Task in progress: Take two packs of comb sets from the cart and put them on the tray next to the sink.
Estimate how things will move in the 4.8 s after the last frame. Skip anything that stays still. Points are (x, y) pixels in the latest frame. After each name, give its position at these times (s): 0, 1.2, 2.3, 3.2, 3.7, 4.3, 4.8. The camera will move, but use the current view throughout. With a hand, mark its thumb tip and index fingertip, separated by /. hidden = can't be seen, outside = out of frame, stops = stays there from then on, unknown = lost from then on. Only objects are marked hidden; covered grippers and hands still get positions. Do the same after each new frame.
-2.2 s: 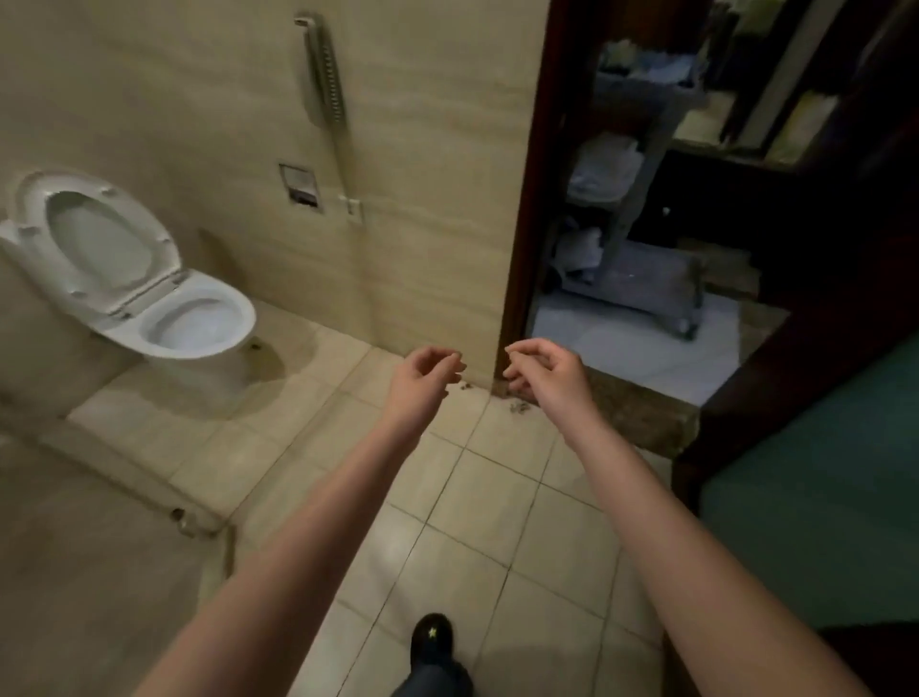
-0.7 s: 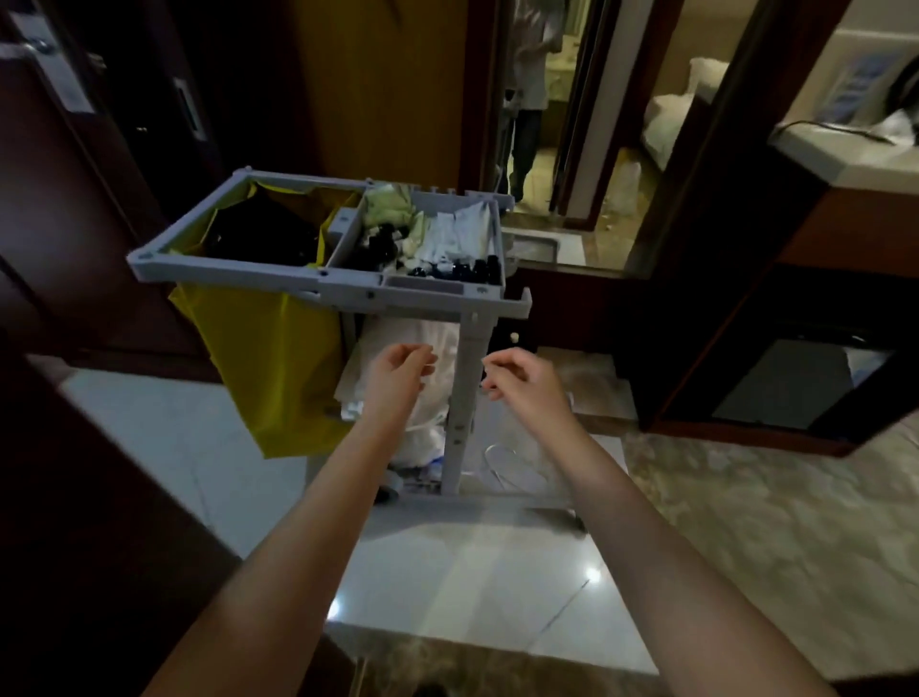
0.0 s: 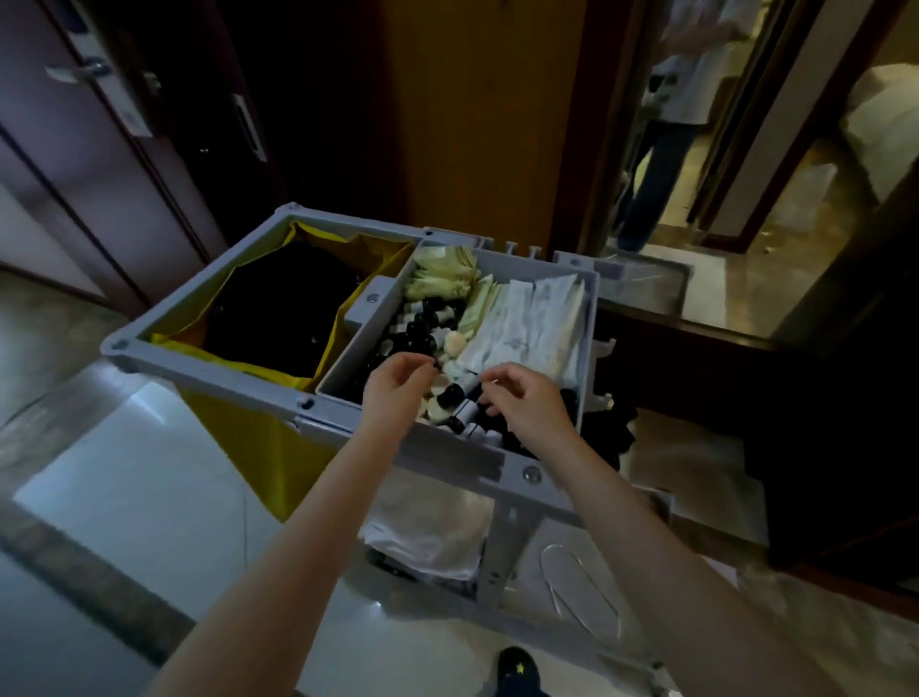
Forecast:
long cream comb packet: hidden hidden (441, 274) (392, 282) (406, 281) (409, 286) (349, 319)
long cream comb packet: hidden hidden hidden (478, 289) (487, 301) (473, 287) (415, 304)
left hand: (427, 364)/(434, 361) (425, 312)/(427, 313) (448, 267)/(455, 276) (391, 265)/(396, 275) (400, 269)/(410, 278) (406, 276)/(414, 285) (343, 307)/(354, 314)
right hand: (485, 379)/(477, 380) (449, 306)/(481, 311) (446, 296)/(456, 301) (465, 319)/(473, 321) (492, 302)/(501, 303) (482, 304)/(471, 294) (405, 306)/(396, 317)

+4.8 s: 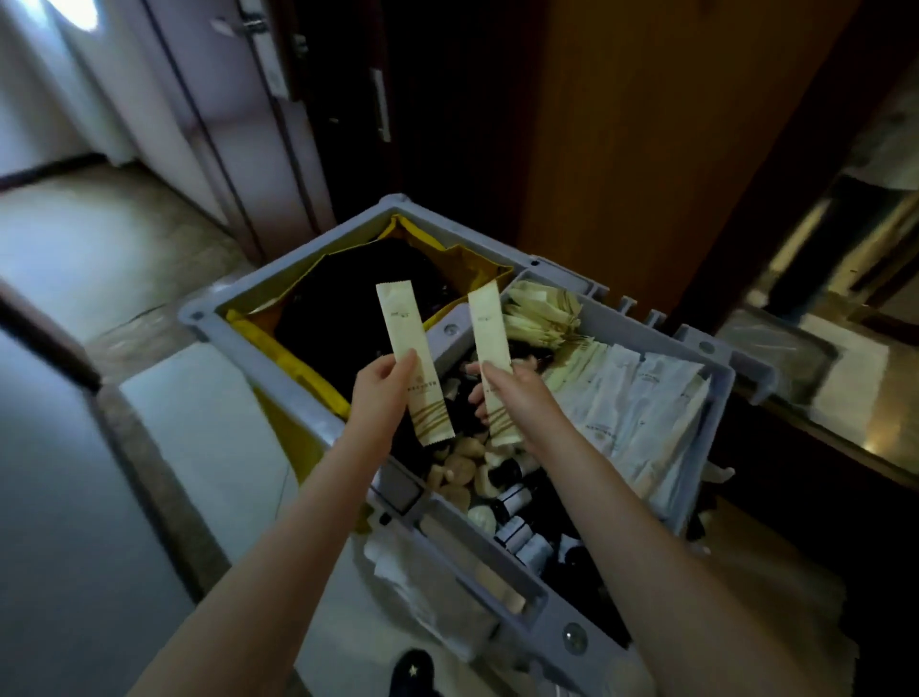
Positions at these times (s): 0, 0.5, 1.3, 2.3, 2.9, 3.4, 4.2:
long cream comb packet: (415, 362) (221, 625) hidden hidden hidden hidden hidden
long cream comb packet: (494, 362) (300, 549) hidden hidden hidden hidden hidden
left hand: (411, 349)/(422, 357) (207, 622)/(236, 630) unknown
right hand: (481, 363)/(468, 369) (288, 567)/(281, 559) unknown

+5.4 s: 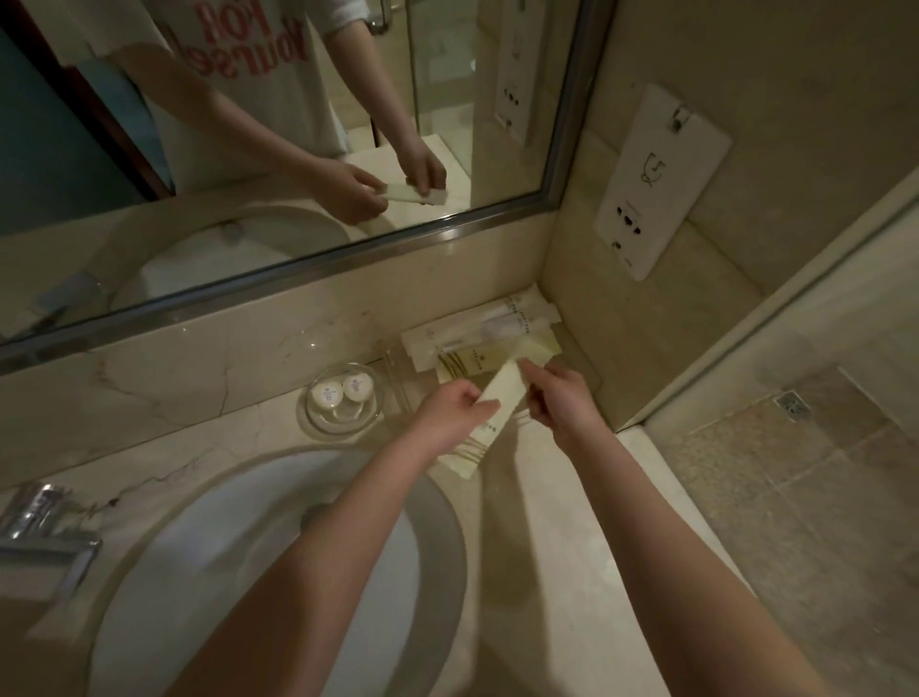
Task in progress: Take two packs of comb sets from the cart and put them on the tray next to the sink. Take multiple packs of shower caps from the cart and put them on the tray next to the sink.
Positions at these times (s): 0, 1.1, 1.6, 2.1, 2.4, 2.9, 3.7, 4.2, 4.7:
long cream comb packet: (497, 407) (517, 368) (516, 366) (507, 372) (507, 372) (507, 372) hidden hidden hidden
left hand: (498, 402)/(487, 407) (481, 387)/(468, 365) (468, 379)/(454, 361) (413, 412)/(423, 410) (384, 495)/(393, 497) outside unknown
right hand: (521, 364)/(536, 380) (545, 356)/(545, 383) (538, 345)/(536, 370) (489, 394)/(488, 407) (482, 489)/(479, 500) outside unknown

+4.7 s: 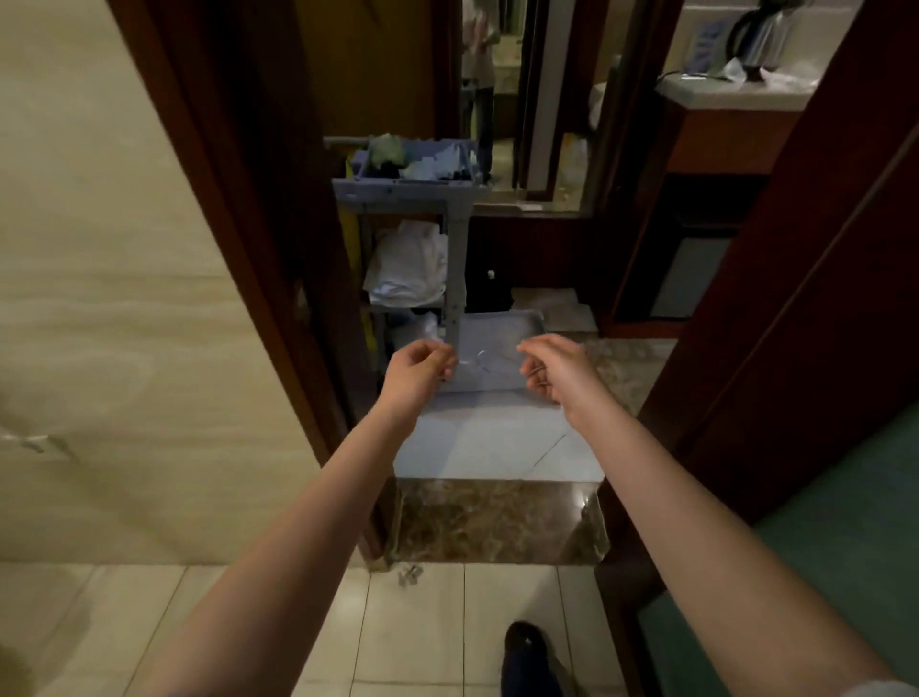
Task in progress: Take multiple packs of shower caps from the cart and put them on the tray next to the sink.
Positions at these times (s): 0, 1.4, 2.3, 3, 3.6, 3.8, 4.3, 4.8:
square cream shower cap packet: hidden hidden (388, 127) (363, 132) (348, 135) (365, 134) (398, 147) (392, 153)
square cream shower cap packet: hidden hidden hidden hidden (388, 134) (398, 121) (416, 132) (410, 146)
left hand: (446, 348)/(456, 358) (399, 129)/(403, 132) (372, 133)/(370, 136) (361, 130)/(363, 132) (351, 135)/(349, 131) (369, 132)/(367, 126) (392, 135)/(401, 143) (378, 149)/(385, 148)
right hand: (520, 344)/(521, 351) (431, 133)/(431, 138) (392, 123)/(392, 130) (398, 131)/(396, 132) (394, 127)/(394, 133) (406, 119)/(405, 124) (422, 131)/(419, 130) (412, 144)/(414, 145)

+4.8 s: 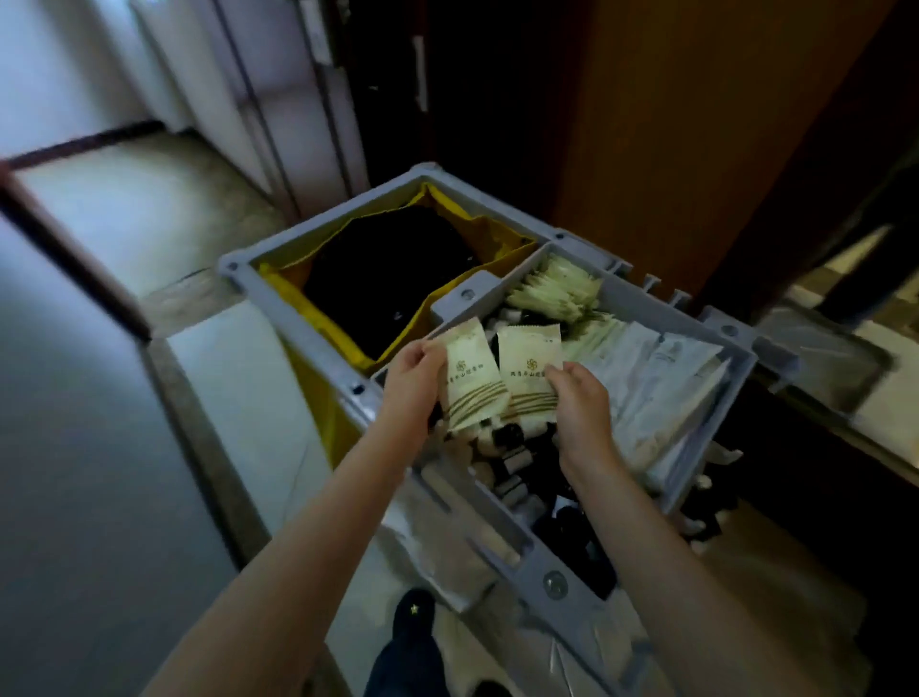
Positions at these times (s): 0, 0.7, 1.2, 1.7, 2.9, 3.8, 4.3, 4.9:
square cream shower cap packet: (468, 374) outside hidden hidden hidden hidden hidden hidden
square cream shower cap packet: (531, 372) outside hidden hidden hidden hidden hidden hidden
left hand: (442, 347)/(451, 358) outside unknown
right hand: (546, 367)/(541, 380) outside unknown

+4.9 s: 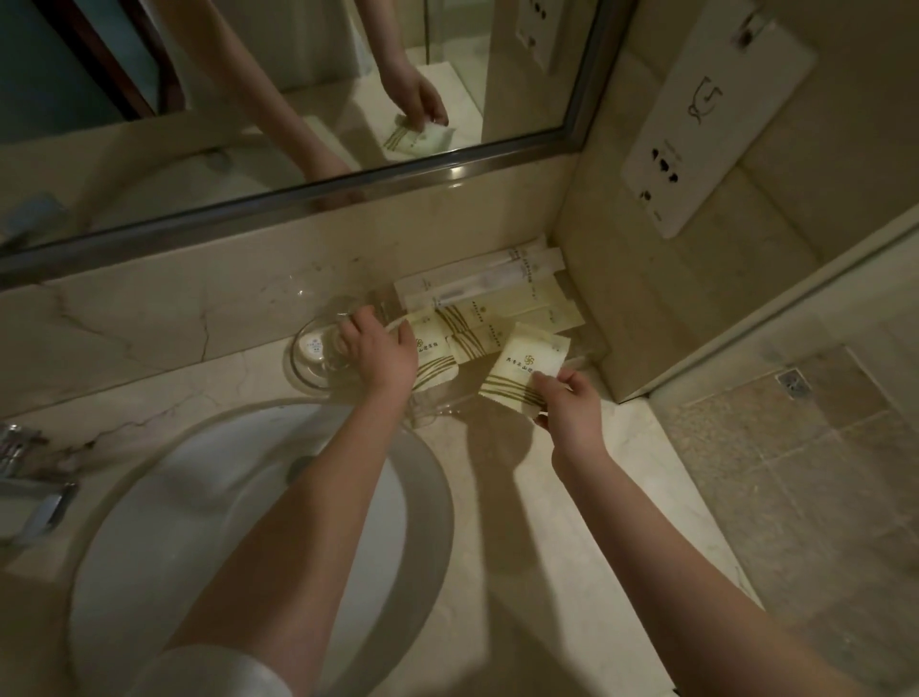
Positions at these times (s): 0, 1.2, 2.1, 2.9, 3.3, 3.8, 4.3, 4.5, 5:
square cream shower cap packet: (427, 351) (409, 343) (421, 347) (422, 343) (421, 342) (424, 343) (418, 350) stops
square cream shower cap packet: (524, 368) (576, 345) (552, 357) (548, 351) (547, 351) (549, 351) (560, 343) stops
left hand: (404, 324)/(374, 317) (491, 355)/(494, 317) (448, 372)/(442, 329) (446, 370)/(435, 326) (446, 375)/(434, 332) (445, 361)/(430, 326) (362, 330)/(369, 326) (335, 351)/(340, 356) (376, 384)/(388, 394)
right hand: (536, 374)/(550, 384) (591, 347)/(602, 357) (550, 378)/(561, 387) (550, 371)/(553, 387) (545, 374)/(547, 387) (560, 363)/(558, 382) (482, 334)/(482, 343) (457, 345)/(457, 356) (493, 398)/(493, 413)

